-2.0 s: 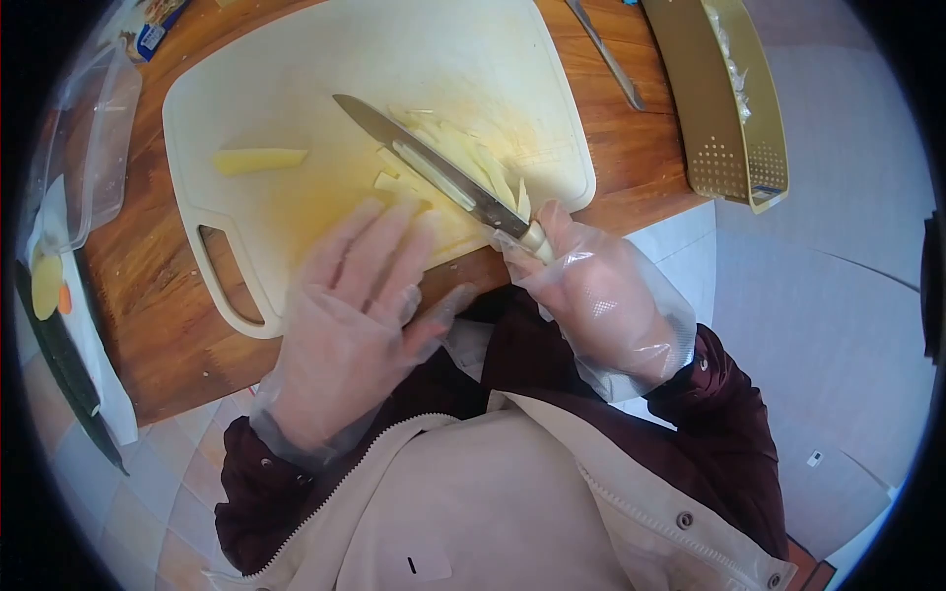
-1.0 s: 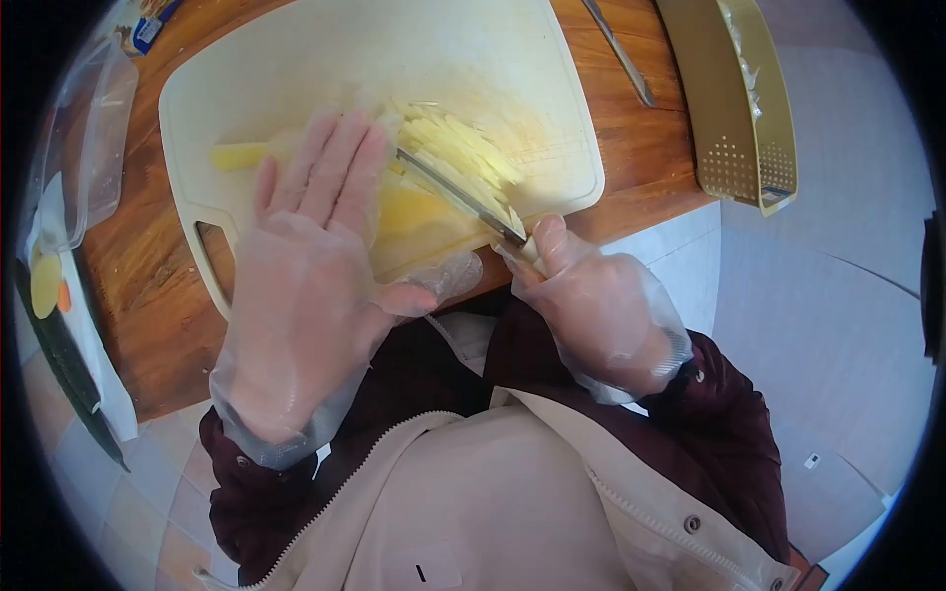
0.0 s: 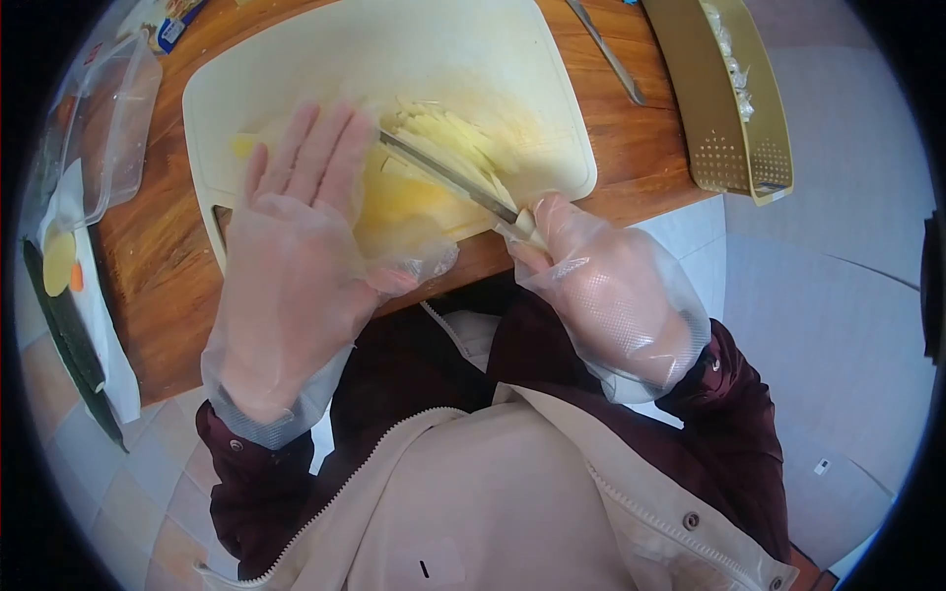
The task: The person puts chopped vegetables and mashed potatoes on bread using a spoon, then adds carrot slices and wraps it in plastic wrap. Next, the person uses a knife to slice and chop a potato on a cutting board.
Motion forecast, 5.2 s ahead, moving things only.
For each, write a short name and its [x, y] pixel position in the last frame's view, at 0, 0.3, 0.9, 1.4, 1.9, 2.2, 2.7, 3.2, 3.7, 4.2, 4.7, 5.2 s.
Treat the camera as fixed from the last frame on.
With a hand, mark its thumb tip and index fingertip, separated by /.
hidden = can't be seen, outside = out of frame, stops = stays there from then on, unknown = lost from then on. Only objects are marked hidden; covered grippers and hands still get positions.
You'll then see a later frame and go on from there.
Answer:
white-handled kitchen knife: [446, 174] [443, 184] [438, 182] [432, 185] [437, 179] [442, 186] [472, 193] [514, 182] [515, 173] [508, 175] [523, 177] [531, 186]
left hand: [441, 282]/[357, 115] [441, 291]/[359, 133] [428, 284]/[353, 127] [431, 291]/[345, 134] [414, 294]/[318, 149] [406, 296]/[348, 153] [520, 340]/[437, 167] [545, 279]/[493, 178] [536, 259]/[478, 155] [546, 262]/[458, 186] [511, 241]/[443, 162] [492, 270]/[421, 152]
right hand: [531, 265]/[548, 241] [529, 267]/[545, 241] [527, 267]/[545, 242] [523, 262]/[540, 244] [536, 237]/[553, 221] [546, 242]/[550, 226] [557, 247]/[564, 227] [591, 233]/[583, 203] [568, 218]/[581, 198] [562, 214]/[571, 190] [575, 221]/[580, 194] [597, 222]/[595, 200]

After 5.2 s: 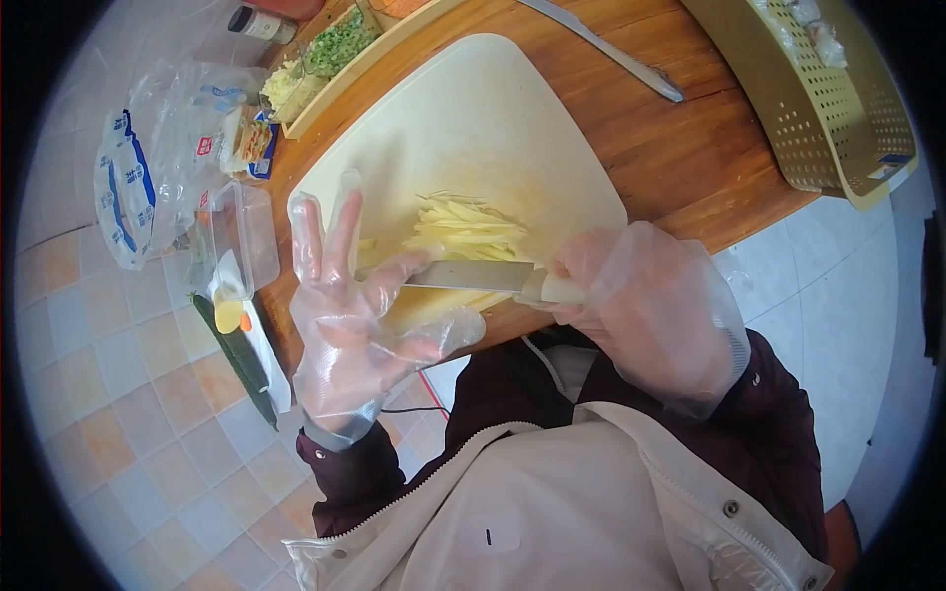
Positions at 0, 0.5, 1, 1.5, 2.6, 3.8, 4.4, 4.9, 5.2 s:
white-handled kitchen knife: [485, 275] [488, 279] [519, 250] [496, 239] [531, 264] [636, 180] [575, 185] [541, 205] [528, 201]
bunch of potato strips: [467, 232] [467, 232] [472, 227] [467, 215] [464, 233] [467, 224] [469, 209] [467, 212] [459, 222]
left hand: [458, 349]/[408, 259] [438, 384]/[409, 207] [442, 317]/[469, 192] [496, 326]/[456, 233] [415, 245]/[438, 180] [463, 252]/[452, 199] [481, 237]/[446, 202] [480, 240]/[442, 216] [478, 250]/[424, 194]
right hand: [576, 294]/[578, 267] [574, 300]/[599, 274] [606, 261]/[619, 243] [585, 249]/[582, 230] [616, 283]/[604, 248] [731, 264]/[711, 199] [646, 288]/[628, 201] [590, 306]/[580, 223] [589, 307]/[579, 227]

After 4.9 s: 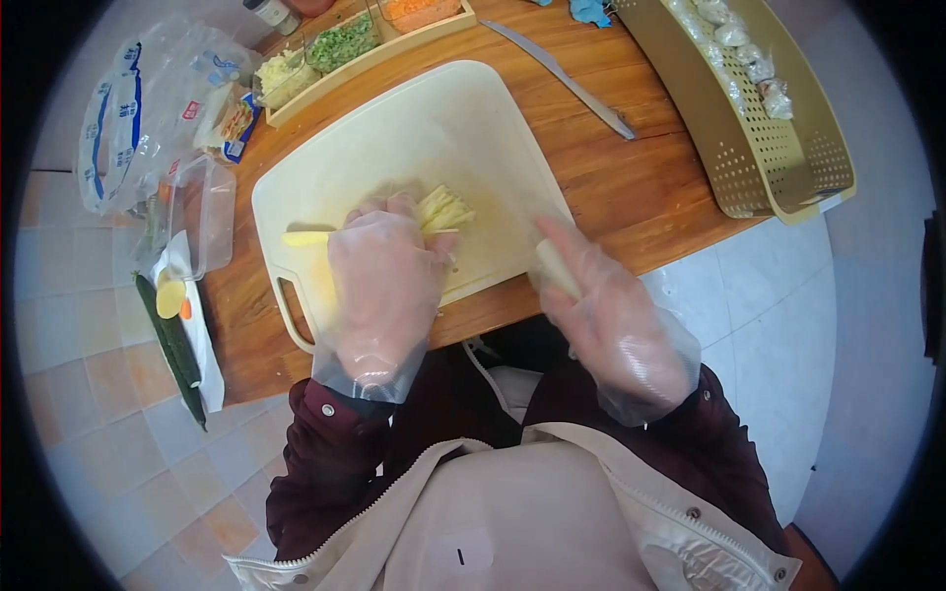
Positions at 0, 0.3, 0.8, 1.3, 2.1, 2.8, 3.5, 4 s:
white-handled kitchen knife: [507, 207] [496, 201] [477, 211] [467, 208] [470, 212] [463, 212] [454, 207] [446, 209]
left hand: [441, 241]/[409, 214] [440, 249]/[400, 188] [439, 242]/[414, 195] [412, 280]/[404, 211] [413, 285]/[413, 222] [416, 238]/[421, 227] [413, 239]/[415, 238] [412, 250]/[416, 221]
right hand: [544, 299]/[538, 226] [544, 298]/[538, 229] [526, 296]/[523, 228] [546, 290]/[523, 209] [525, 302]/[519, 233] [532, 322]/[504, 229] [509, 310]/[489, 225] [500, 314]/[484, 224]

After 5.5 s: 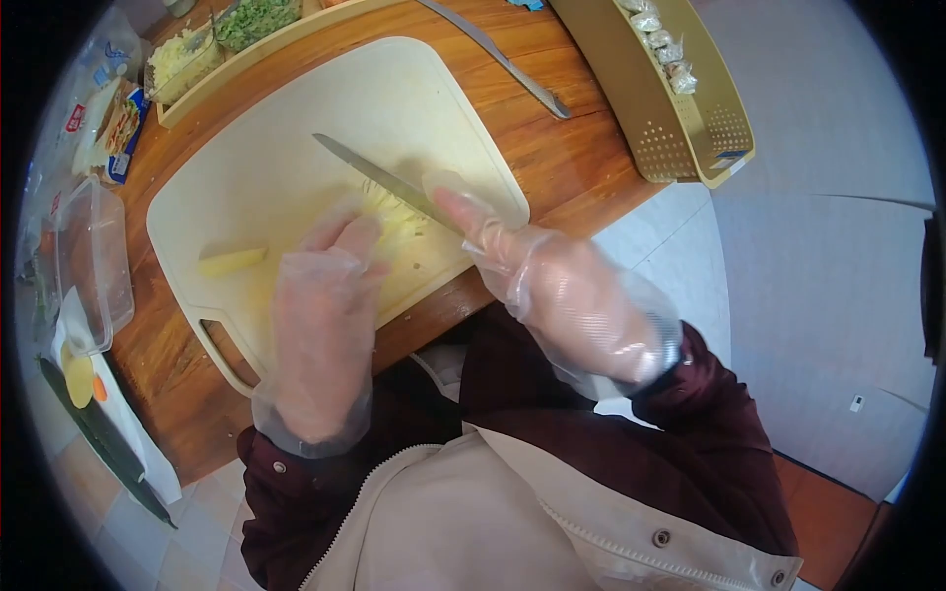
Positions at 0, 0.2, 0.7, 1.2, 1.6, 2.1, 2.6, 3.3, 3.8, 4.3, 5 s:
white-handled kitchen knife: [414, 198] [410, 214] [408, 214] [403, 212] [397, 200] [385, 214] [394, 209] [384, 202] [381, 202] [379, 207] [399, 225]
bunch of potato strips: [390, 219] [384, 223] [383, 226] [382, 223] [382, 226] [385, 223] [380, 225] [377, 223] [374, 223] [370, 225] [380, 230]
left hand: [362, 257]/[370, 235] [359, 266]/[367, 246] [361, 261]/[367, 250] [358, 267]/[366, 243] [367, 268]/[367, 249] [364, 275]/[372, 247] [362, 267]/[362, 251] [363, 265]/[361, 248] [352, 266]/[351, 262] [348, 264]/[353, 263] [373, 279]/[358, 255]
right hand: [477, 289]/[455, 205] [492, 306]/[459, 221] [490, 306]/[458, 219] [473, 298]/[453, 217] [467, 284]/[448, 207] [472, 300]/[438, 224] [472, 298]/[458, 212] [471, 280]/[436, 198] [472, 282]/[429, 210] [470, 285]/[437, 208] [479, 300]/[460, 218]

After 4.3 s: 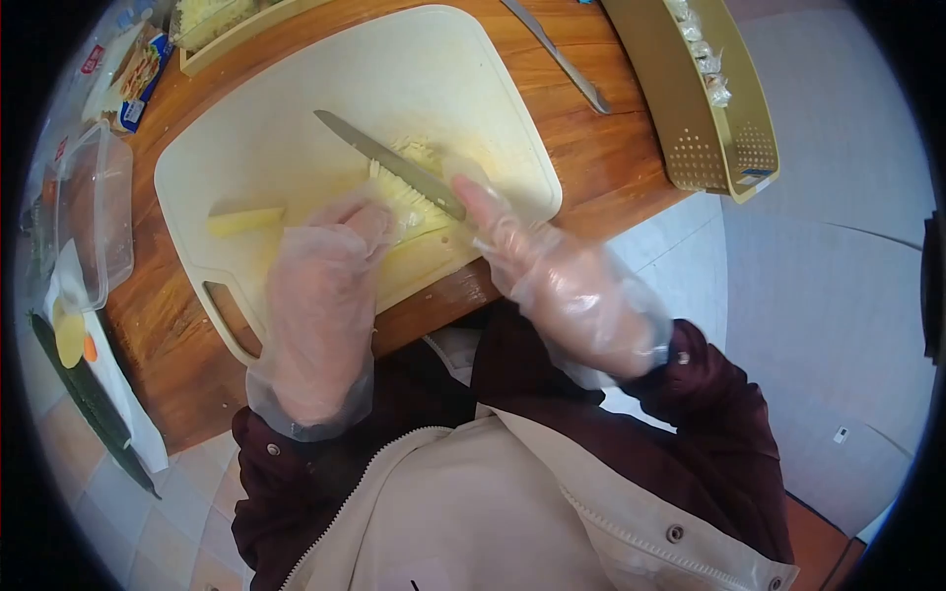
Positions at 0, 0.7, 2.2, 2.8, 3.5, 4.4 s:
white-handled kitchen knife: [415, 177] [439, 199] [437, 206] [426, 195] [435, 204] [426, 213]
bunch of potato strips: [406, 195] [414, 202] [420, 213] [409, 221] [412, 211] [404, 222]
left hand: [378, 234]/[382, 234] [399, 253]/[387, 226] [394, 264]/[401, 250] [408, 280]/[401, 273] [414, 270]/[405, 263] [392, 271]/[398, 251]
right hand: [501, 270]/[478, 186] [516, 286]/[502, 199] [521, 304]/[493, 230] [504, 304]/[487, 215] [519, 302]/[492, 213] [512, 312]/[485, 226]

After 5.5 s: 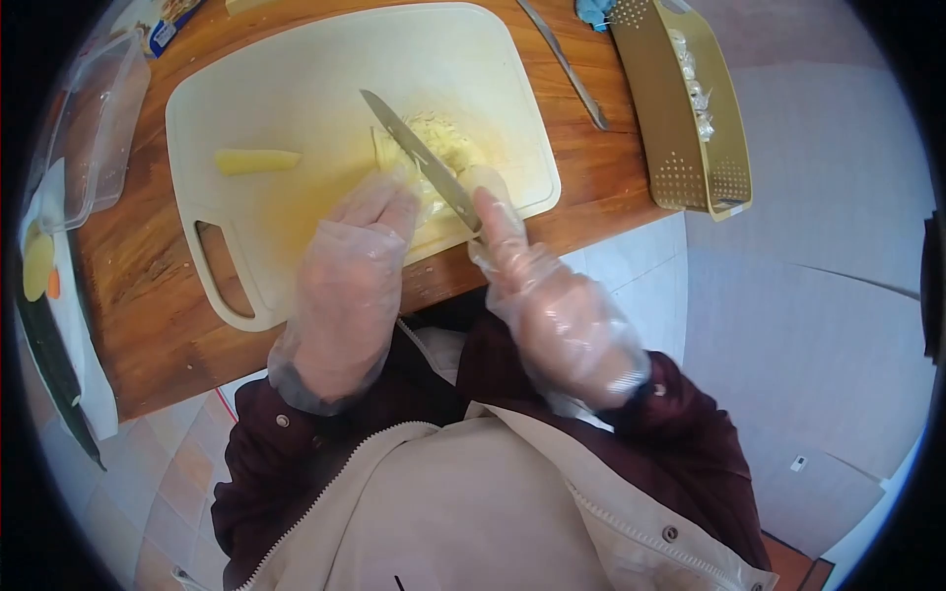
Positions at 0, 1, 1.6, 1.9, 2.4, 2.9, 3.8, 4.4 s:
white-handled kitchen knife: [440, 179] [474, 168] [467, 170] [466, 150] [443, 144] [430, 155] [448, 155] [445, 155]
left hand: [408, 220]/[413, 200] [414, 230]/[377, 160] [404, 231]/[390, 174] [393, 230]/[391, 176] [398, 224]/[403, 173] [386, 223]/[388, 179] [379, 246]/[358, 85] [396, 293]/[351, 107]
right hand: [494, 279]/[491, 196] [532, 246]/[534, 208] [545, 254]/[525, 177] [550, 241]/[517, 146] [536, 226]/[497, 161] [515, 247]/[486, 174] [546, 218]/[503, 151] [547, 227]/[497, 157]

